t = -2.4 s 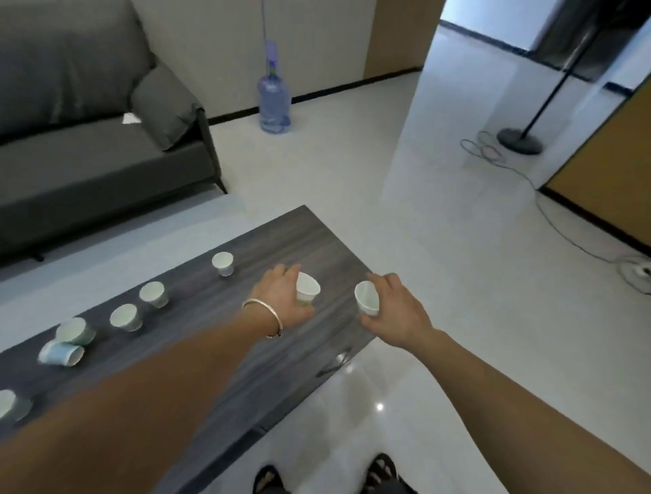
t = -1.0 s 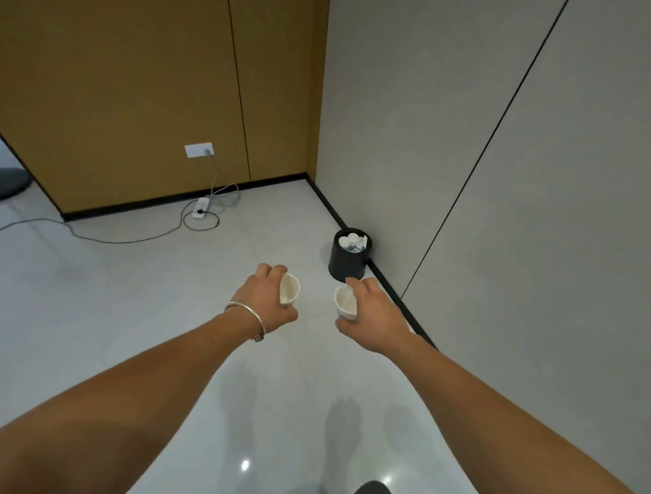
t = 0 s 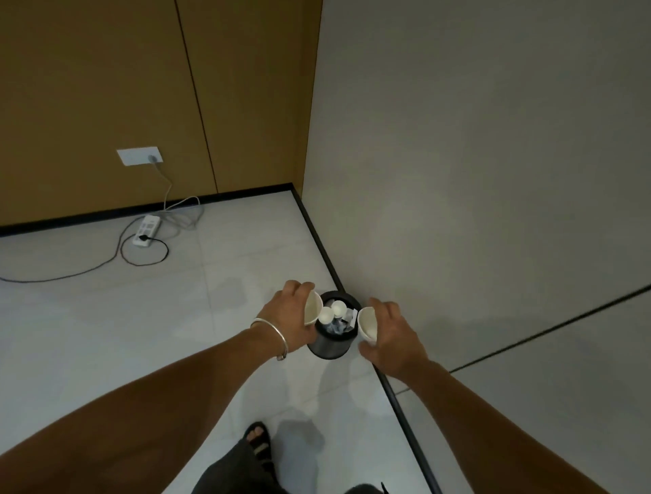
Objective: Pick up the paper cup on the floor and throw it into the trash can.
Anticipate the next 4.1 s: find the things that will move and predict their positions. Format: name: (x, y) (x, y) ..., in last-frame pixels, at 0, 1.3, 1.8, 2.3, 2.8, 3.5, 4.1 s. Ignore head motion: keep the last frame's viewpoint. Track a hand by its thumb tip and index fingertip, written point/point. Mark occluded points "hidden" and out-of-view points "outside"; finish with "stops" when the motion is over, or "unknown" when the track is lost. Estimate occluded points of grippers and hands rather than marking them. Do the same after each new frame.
white paper cup: (312, 308) (331, 316) (328, 317) (328, 317) (328, 317) hidden hidden
white paper cup: (367, 324) (337, 306) (337, 306) (337, 306) (337, 306) hidden hidden
left hand: (314, 329)/(312, 284) (333, 323)/(327, 306) (336, 327)/(325, 304) (316, 297)/(297, 279) (244, 253)/(212, 237) outside unknown
right hand: (359, 342)/(371, 300) (336, 317)/(335, 298) (334, 320)/(335, 292) (331, 307)/(328, 275) (259, 242)/(258, 217) outside unknown

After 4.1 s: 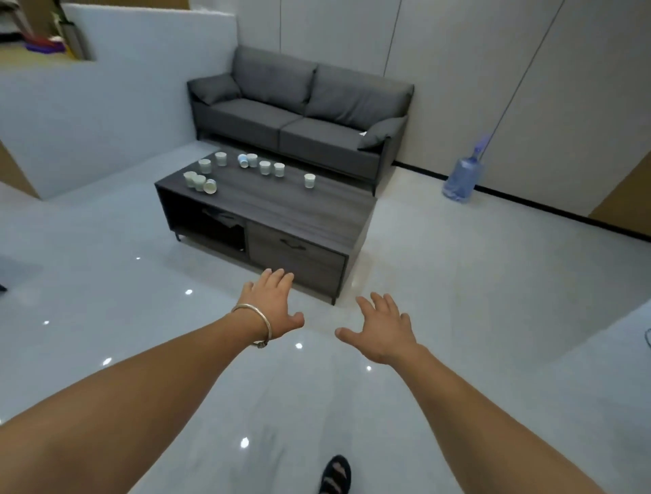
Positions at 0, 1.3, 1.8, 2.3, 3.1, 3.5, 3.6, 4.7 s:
blue and white paper cup: (211, 186) (211, 186) (211, 186) (211, 186) (213, 177) (190, 152) (183, 158) (190, 130)
white paper cup: (199, 182) (199, 182) (199, 182) (199, 182) (199, 182) (199, 182) (199, 182) (214, 140)
left hand: (302, 312)/(291, 269) (190, 159)/(182, 142) (181, 142)/(174, 130) (180, 152)/(182, 145) (188, 169)/(195, 162) (188, 156)/(192, 152) (182, 159)/(184, 156) (188, 133)/(192, 126)
right hand: (337, 328)/(360, 293) (213, 161)/(227, 154) (198, 146)/(211, 144) (194, 161)/(210, 161) (208, 179)/(220, 176) (184, 149)/(193, 150) (180, 147)/(193, 152) (211, 142)/(220, 139)

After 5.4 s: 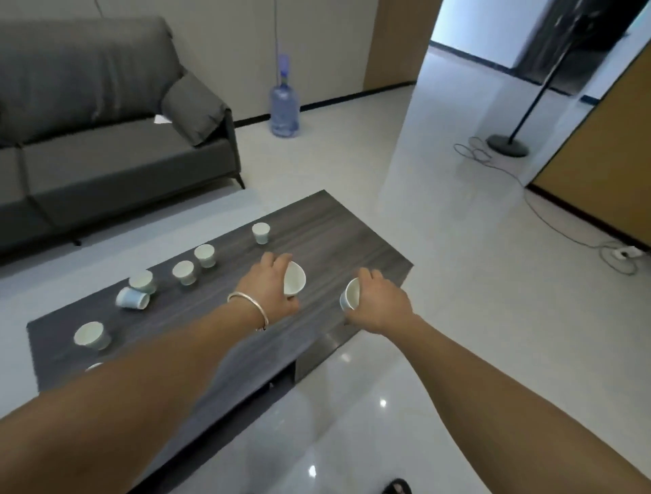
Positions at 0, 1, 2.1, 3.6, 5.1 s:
blue and white paper cup: (293, 279) outside outside outside hidden
white paper cup: (350, 295) outside outside outside hidden
left hand: (295, 298)/(291, 256) outside outside outside outside
right hand: (343, 308)/(357, 278) outside outside outside outside

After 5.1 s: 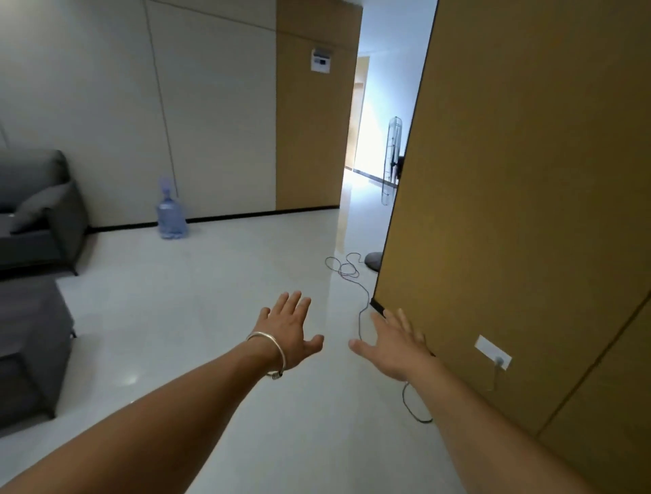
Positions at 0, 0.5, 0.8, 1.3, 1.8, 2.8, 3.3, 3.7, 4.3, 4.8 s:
left hand: (322, 333)/(306, 292) outside outside outside outside outside outside outside outside outside
right hand: (350, 338)/(374, 307) (12, 287)/(68, 250) outside outside outside outside outside outside outside outside

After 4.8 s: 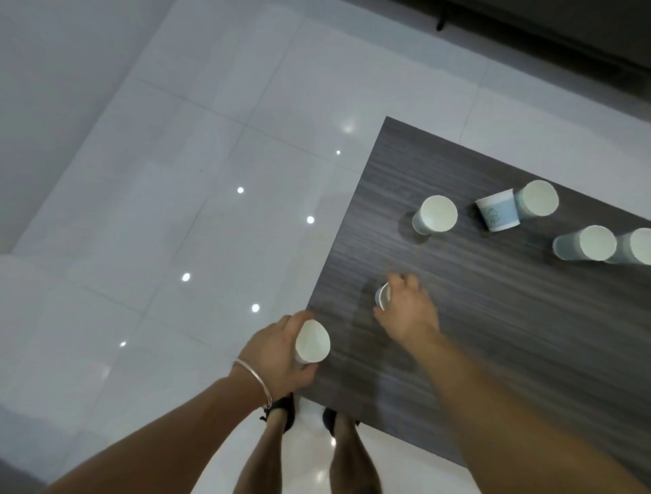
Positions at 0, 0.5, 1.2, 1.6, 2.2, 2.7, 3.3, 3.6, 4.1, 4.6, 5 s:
white paper cup: (312, 341) (406, 252) hidden hidden hidden hidden hidden hidden hidden hidden outside
white paper cup: (384, 296) (490, 294) hidden hidden hidden hidden hidden hidden hidden hidden outside
left hand: (319, 363)/(313, 315) (425, 300)/(429, 193) unknown
right hand: (375, 307)/(388, 275) (482, 309)/(504, 250) unknown

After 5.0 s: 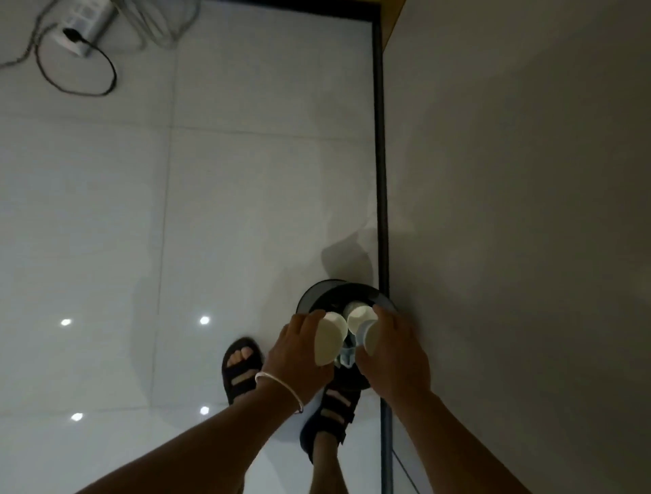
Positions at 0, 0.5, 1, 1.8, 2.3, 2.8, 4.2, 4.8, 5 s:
white paper cup: (327, 341) (345, 327) (335, 328) (335, 328) hidden hidden hidden hidden hidden
white paper cup: (367, 335) (359, 322) (360, 321) (360, 321) hidden hidden hidden hidden hidden
left hand: (336, 360)/(324, 311) (349, 346)/(337, 303) (350, 349)/(334, 301) unknown
right hand: (353, 341)/(375, 301) (349, 338)/(364, 294) (346, 343)/(363, 286) unknown

